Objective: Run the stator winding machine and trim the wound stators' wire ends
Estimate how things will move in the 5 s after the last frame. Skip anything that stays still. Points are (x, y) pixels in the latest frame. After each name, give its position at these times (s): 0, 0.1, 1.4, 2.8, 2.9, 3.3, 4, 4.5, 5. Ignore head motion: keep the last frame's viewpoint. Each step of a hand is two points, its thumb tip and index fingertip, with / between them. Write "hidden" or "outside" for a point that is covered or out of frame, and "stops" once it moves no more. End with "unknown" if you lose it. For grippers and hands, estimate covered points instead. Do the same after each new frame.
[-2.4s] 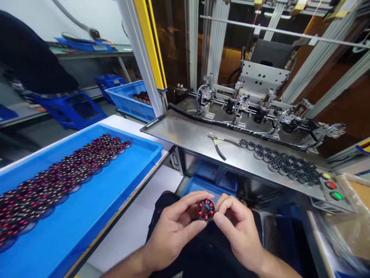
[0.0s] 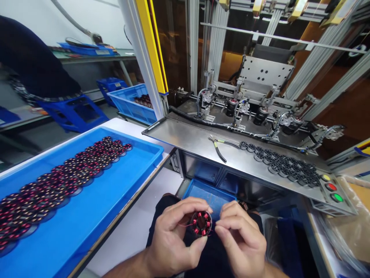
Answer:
stator wound with red wire: (201, 223) (201, 223) (205, 230) (214, 224) (214, 222) (215, 227) (219, 216) (224, 215) (222, 213)
left hand: (201, 233)/(210, 211) (202, 232)/(209, 211) (214, 235)/(208, 217) (205, 229)/(218, 225) (210, 227)/(217, 217) (194, 245)/(200, 209) (209, 240)/(210, 207) (222, 226)/(230, 216) (228, 238)/(221, 206)
right hand: (218, 227)/(214, 231) (218, 236)/(213, 239) (219, 238)/(218, 233) (229, 228)/(224, 233) (230, 224)/(225, 231) (230, 219)/(226, 230) (236, 214)/(231, 221) (240, 225)/(241, 214) (239, 215)/(234, 221)

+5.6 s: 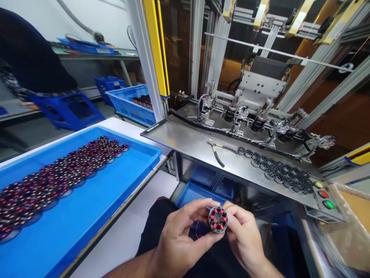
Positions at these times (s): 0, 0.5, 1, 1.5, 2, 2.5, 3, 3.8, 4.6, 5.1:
stator wound with red wire: (218, 219) (217, 225) (220, 223) (222, 237) (228, 225) (232, 217) (222, 210) (237, 230) (225, 224) (224, 230)
left hand: (217, 235)/(212, 203) (208, 235)/(214, 215) (220, 227)/(229, 225) (217, 205)/(230, 241) (222, 199)/(238, 235) (233, 238)/(227, 207) (222, 230)/(217, 206) (228, 257)/(225, 205) (225, 241)/(229, 215) (215, 234)/(234, 227)
right hand: (225, 214)/(224, 229) (231, 212)/(227, 227) (241, 226)/(233, 229) (244, 234)/(238, 237) (251, 227)/(247, 235) (253, 218)/(247, 225) (239, 227)/(233, 246) (231, 245)/(239, 221) (237, 229)/(239, 241) (236, 254)/(249, 249)

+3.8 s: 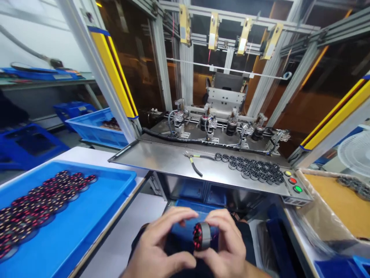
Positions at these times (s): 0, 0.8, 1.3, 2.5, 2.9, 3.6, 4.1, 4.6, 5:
stator wound with red wire: (202, 236) (193, 233) (191, 240) (151, 230) (160, 214) (176, 220) (174, 224) (172, 230) (171, 233)
green and black wire cutters: (195, 161) (195, 161) (195, 161) (193, 160) (210, 177) (197, 250) (196, 251) (193, 256) (195, 252)
left hand: (197, 266)/(192, 215) (195, 251)/(195, 223) (184, 247)/(197, 234) (150, 225)/(153, 220) (159, 215)/(165, 202) (180, 230)/(179, 210) (178, 232)/(177, 213) (169, 235)/(171, 224) (170, 236)/(172, 227)
right hand: (197, 253)/(203, 227) (203, 235)/(206, 247) (201, 260)/(213, 251) (192, 168)/(195, 160) (212, 189)/(206, 178) (196, 268)/(188, 233) (201, 262)/(189, 236) (200, 266)/(187, 235) (203, 264)/(190, 233)

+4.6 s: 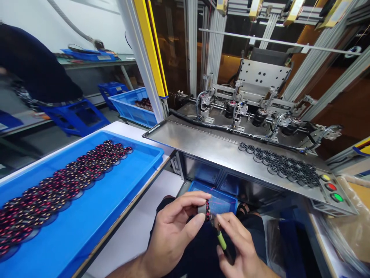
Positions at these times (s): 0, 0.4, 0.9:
left hand: (201, 214)/(204, 205) (201, 215)/(206, 207) (204, 223)/(209, 215)

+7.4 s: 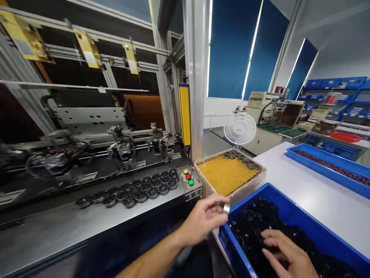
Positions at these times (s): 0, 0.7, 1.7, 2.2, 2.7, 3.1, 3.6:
silver stator core: (225, 208) outside outside (228, 268) outside outside outside
black plastic end cap: hidden outside outside (226, 277) outside outside outside
black plastic end cap: hidden hidden hidden hidden (264, 221) outside outside
left hand: (233, 211)/(231, 195) outside unknown

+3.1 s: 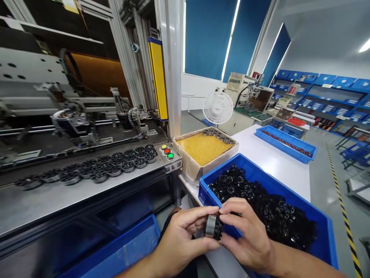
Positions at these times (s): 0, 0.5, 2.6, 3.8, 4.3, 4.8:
silver stator core: (210, 226) (208, 228) (146, 133) hidden hidden hidden
black plastic end cap: (218, 228) (215, 229) (146, 129) hidden hidden hidden
silver stator core: hidden hidden hidden (199, 163) (198, 239) (199, 233)
black plastic end cap: hidden hidden hidden hidden (203, 243) (205, 236)
left hand: (219, 250)/(219, 211) (218, 250)/(218, 212) (162, 135)/(163, 128) (203, 164)/(203, 155) (205, 269)/(206, 226) (208, 260)/(207, 221)
right hand: (223, 230)/(221, 219) (221, 231)/(216, 222) (252, 206)/(243, 199) unknown

